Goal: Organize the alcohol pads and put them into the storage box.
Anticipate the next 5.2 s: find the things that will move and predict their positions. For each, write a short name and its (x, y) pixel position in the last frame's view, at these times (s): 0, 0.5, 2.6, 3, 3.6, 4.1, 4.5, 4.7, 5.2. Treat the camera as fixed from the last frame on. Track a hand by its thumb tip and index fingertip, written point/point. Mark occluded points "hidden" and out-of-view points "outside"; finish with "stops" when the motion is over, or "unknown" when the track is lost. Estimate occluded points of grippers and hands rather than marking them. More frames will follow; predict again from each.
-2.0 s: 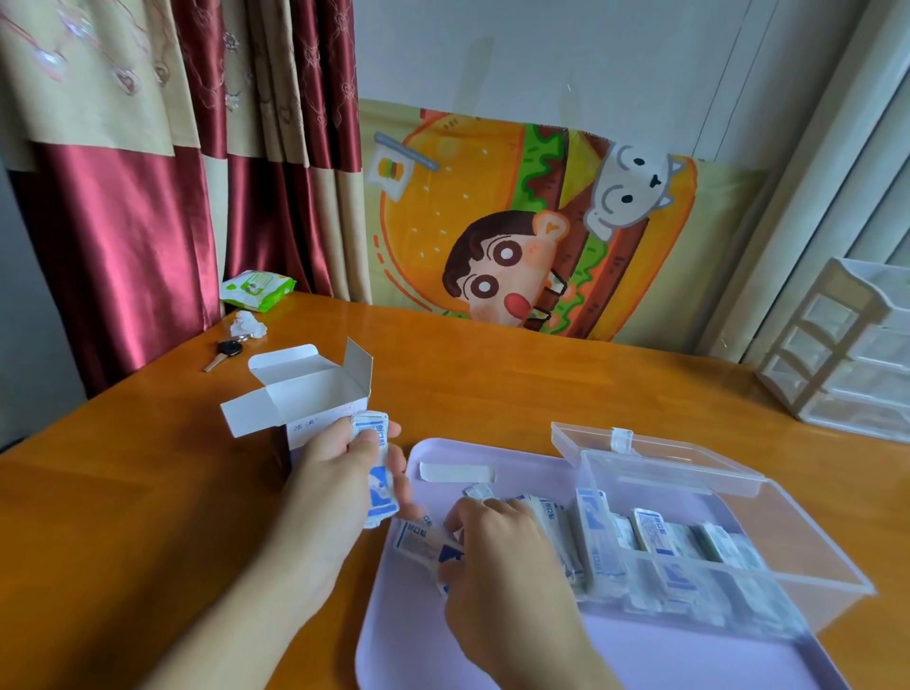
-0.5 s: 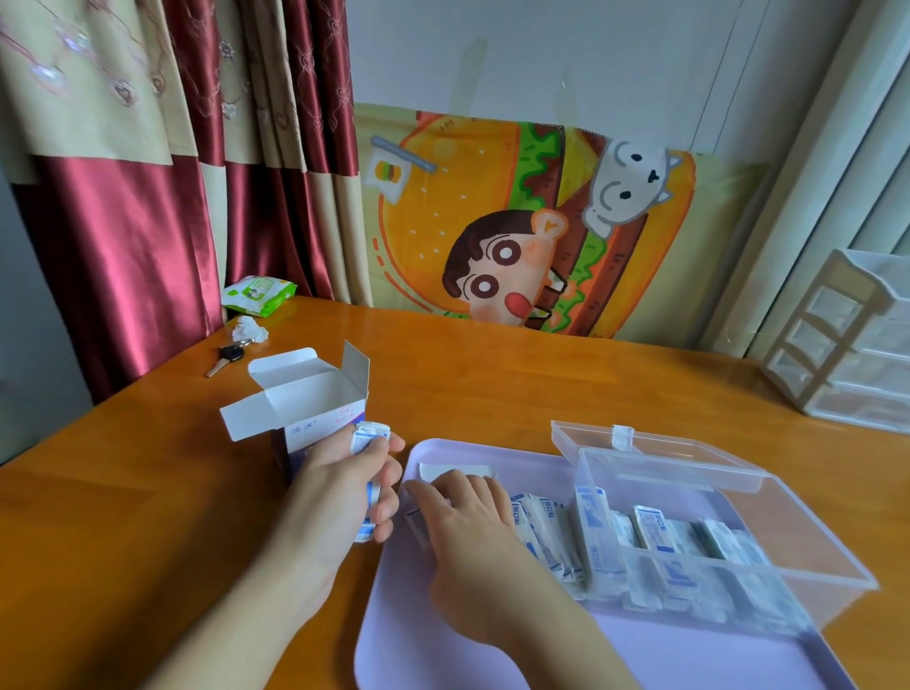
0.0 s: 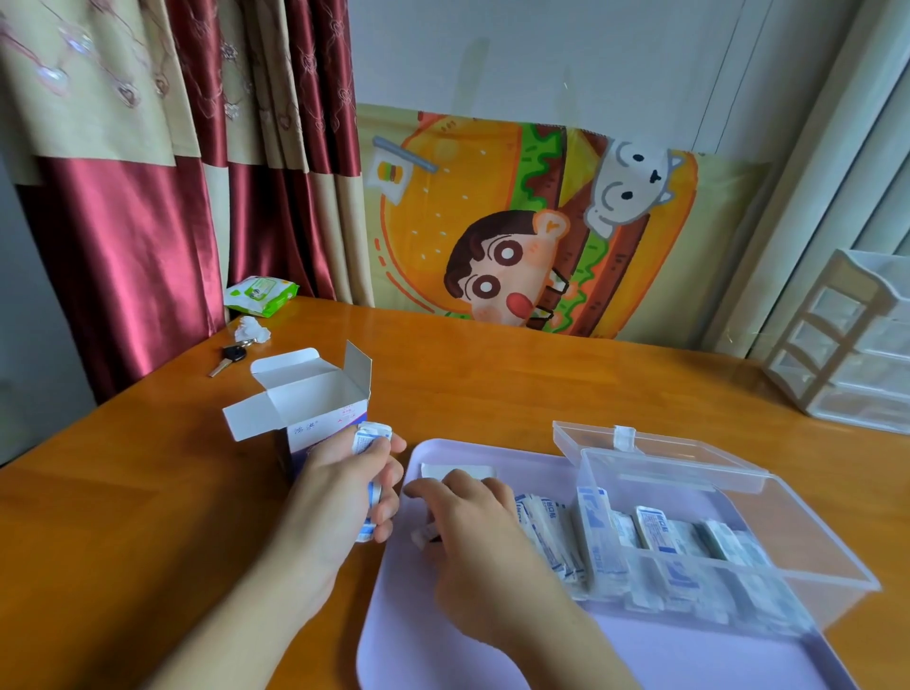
stack of blue-and-white pads: (371, 478) (399, 473) (422, 477) (408, 487) (438, 460) (445, 487) (647, 428) (700, 481) (670, 521)
blue-and-white wrapped pad: (427, 536) (476, 476) hidden hidden hidden hidden hidden hidden hidden
left hand: (386, 442)/(401, 451) (437, 438)/(436, 476) unknown
right hand: (433, 527)/(403, 478) (444, 478)/(460, 440) (411, 519)/(443, 495) unknown

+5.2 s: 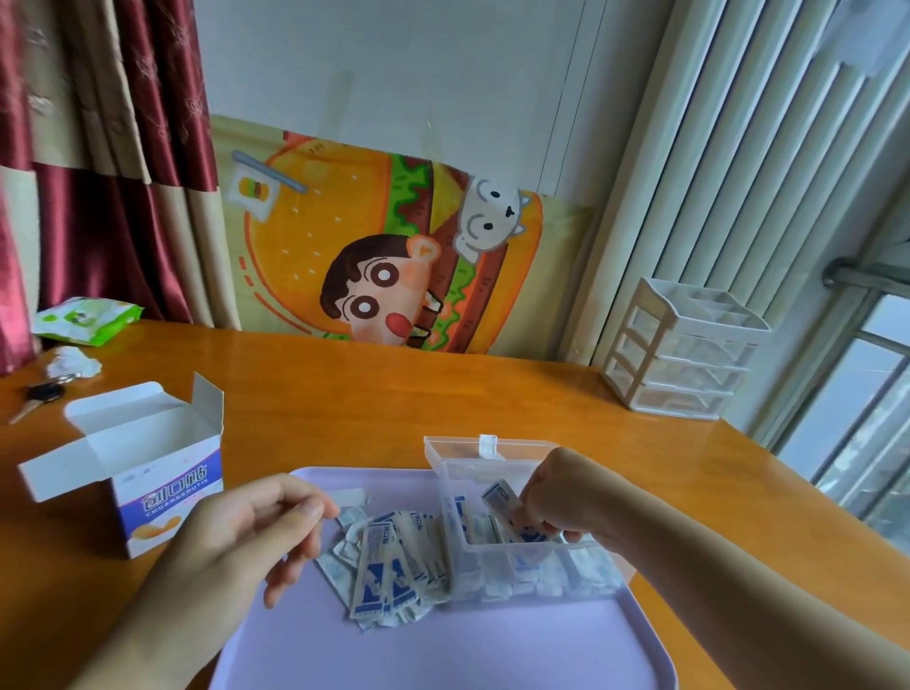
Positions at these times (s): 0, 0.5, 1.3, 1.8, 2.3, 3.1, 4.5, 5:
stack of blue-and-white pads: (518, 515) (515, 527) (503, 528) (504, 529) (508, 529) stops
bunch of blue-and-white pads: hidden hidden hidden hidden hidden (374, 539) (276, 568) (278, 520)
blue-and-white wrapped pad: hidden hidden hidden hidden hidden hidden (381, 535) (360, 565)
left hand: (326, 508)/(338, 527) (316, 506)/(337, 524) (317, 509)/(338, 530) (320, 514)/(338, 535) (320, 529)/(325, 540) (320, 526)/(324, 547) (287, 539)/(274, 530) (282, 494)/(288, 494)
right hand: (534, 512)/(528, 514) (512, 510)/(540, 512) (509, 523)/(529, 513) (504, 533)/(527, 517) (474, 446)/(487, 465) (364, 571)/(377, 592) (388, 613)/(377, 572) (360, 590)/(366, 546)

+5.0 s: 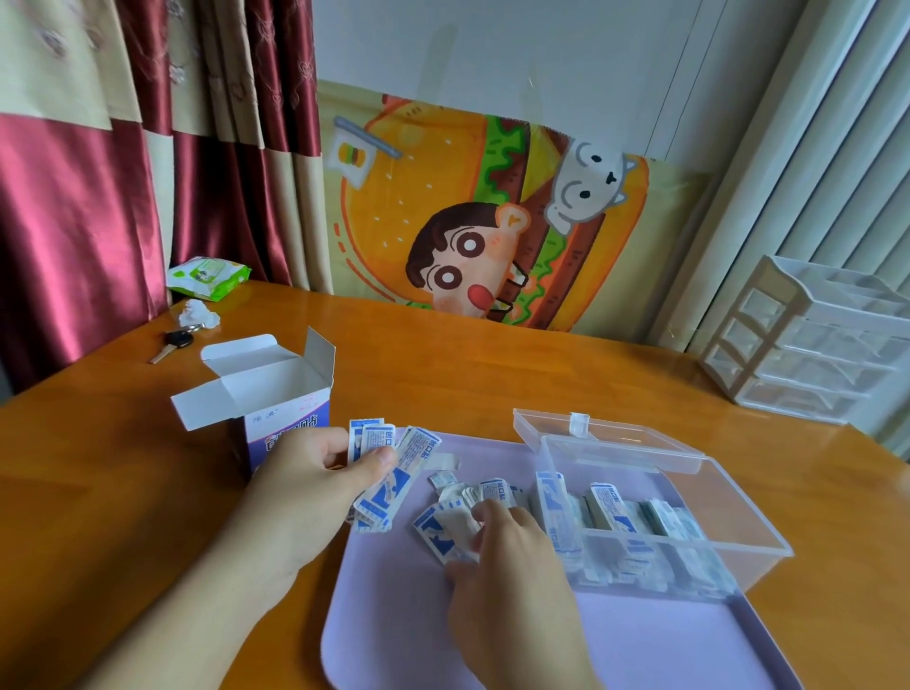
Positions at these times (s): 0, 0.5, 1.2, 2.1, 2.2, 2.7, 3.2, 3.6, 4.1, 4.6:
bunch of blue-and-white pads: (385, 474) (377, 458) (413, 469) (412, 452) (410, 453) (422, 457) (396, 453) (385, 445) (414, 452) (412, 454)
blue-and-white wrapped pad: (459, 528) (439, 502) (448, 447) hidden hidden hidden hidden hidden hidden hidden
left hand: (389, 449)/(393, 450) (371, 429)/(381, 433) (422, 464)/(427, 445) (405, 463)/(406, 435) (400, 460)/(403, 435) (423, 470)/(422, 439) (404, 471)/(404, 452) (397, 453)/(398, 434) (404, 453)/(410, 438) (414, 460)/(416, 433)
right hand: (459, 552)/(465, 510) (451, 517)/(467, 539) (445, 461)/(438, 492) (453, 458)/(451, 487) (450, 461)/(449, 488) (455, 458)/(455, 492) (450, 461)/(454, 472) (425, 494)/(437, 505) (446, 463)/(431, 467) (448, 471)/(422, 468)

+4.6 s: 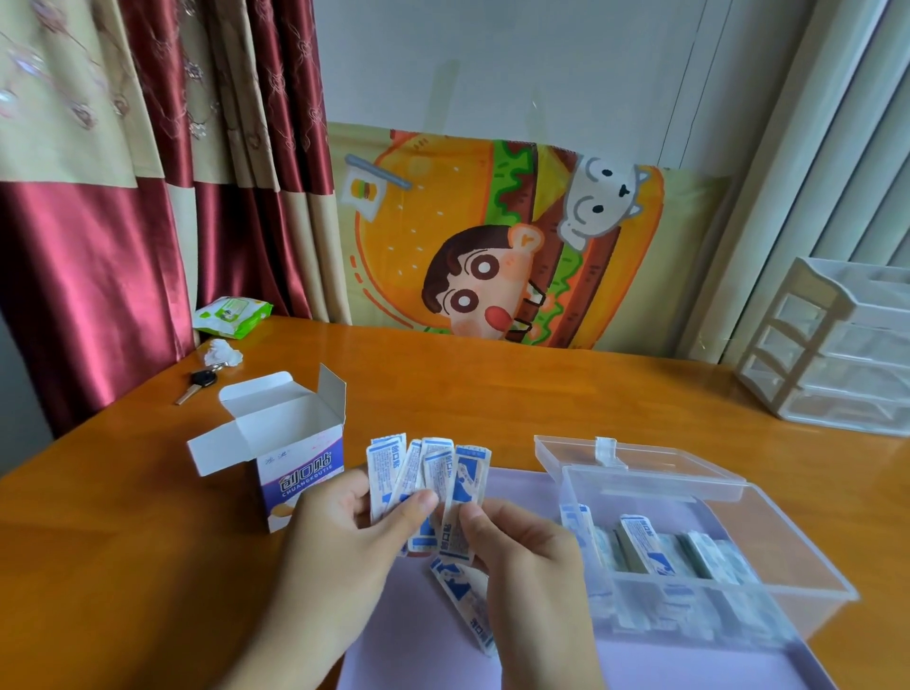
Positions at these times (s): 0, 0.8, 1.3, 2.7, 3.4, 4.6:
bunch of blue-and-white pads: (424, 494) (396, 483) (435, 509) (428, 503) (440, 508) (441, 515)
left hand: (426, 499)/(428, 470) (402, 481)/(404, 461) (433, 522)/(439, 495) (430, 500)/(428, 485) (433, 505)/(436, 496) (431, 495)/(434, 496)
right hand: (461, 511)/(432, 509) (463, 510)/(459, 526) (450, 518)/(472, 517) (444, 526)/(445, 526) (470, 515)/(470, 543) (471, 513)/(457, 519)

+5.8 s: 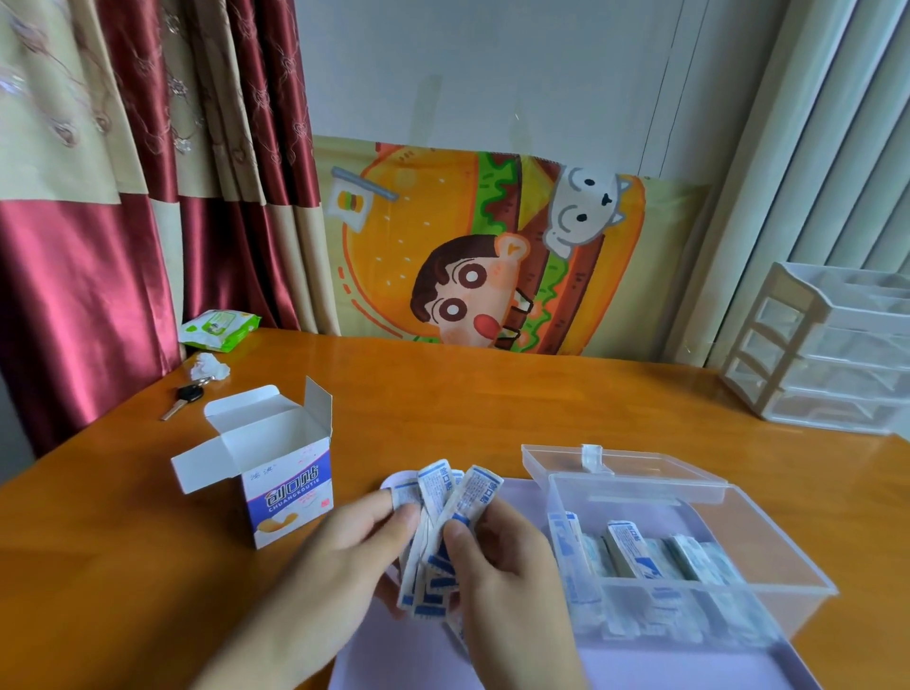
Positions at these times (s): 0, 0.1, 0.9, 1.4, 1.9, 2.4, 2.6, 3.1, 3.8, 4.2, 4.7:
bunch of blue-and-white pads: (434, 529) (429, 531) hidden hidden (373, 536) (354, 518) (367, 513) (383, 519) (372, 513) (377, 522) (342, 511)
blue-and-white wrapped pad: hidden hidden (509, 565) (510, 555) (512, 545) (457, 509) (446, 497) (446, 548) (418, 506) (389, 514) hidden
blue-and-white wrapped pad: hidden hidden hidden (394, 633) (394, 633) (394, 633) (394, 633) (394, 633) (394, 633) (394, 633) (389, 612)
right hand: (446, 524)/(425, 522) (435, 528)/(431, 545) unknown

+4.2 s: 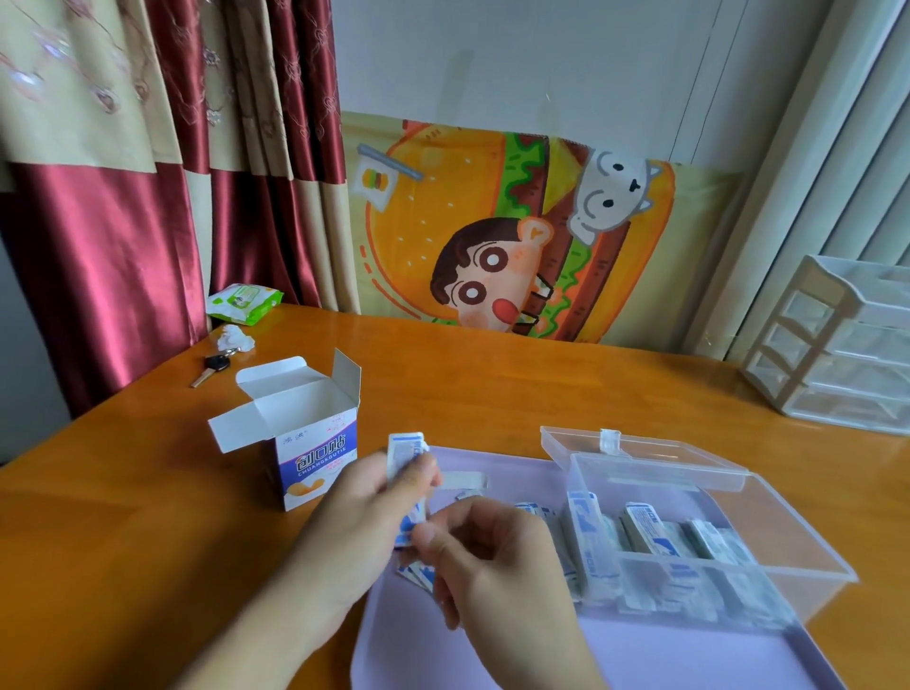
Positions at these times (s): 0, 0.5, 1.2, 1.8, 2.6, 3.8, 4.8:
bunch of blue-and-white pads: (407, 488) (371, 477) (368, 474) (393, 477) (391, 471) (372, 472) (373, 472)
blue-and-white wrapped pad: (424, 575) (427, 567) (429, 579) (459, 508) (406, 492) hidden hidden
left hand: (435, 457)/(433, 498) (388, 447)/(406, 470) (388, 443)/(404, 470) (403, 437)/(431, 482) (413, 458)/(425, 485) (393, 443)/(405, 475) (383, 440)/(431, 446)
right hand: (430, 531)/(425, 548) (443, 584)/(445, 548) (431, 581)/(436, 560) (465, 520)/(456, 522) (468, 524)/(451, 532) (420, 587)/(410, 564) (425, 607)/(434, 582)

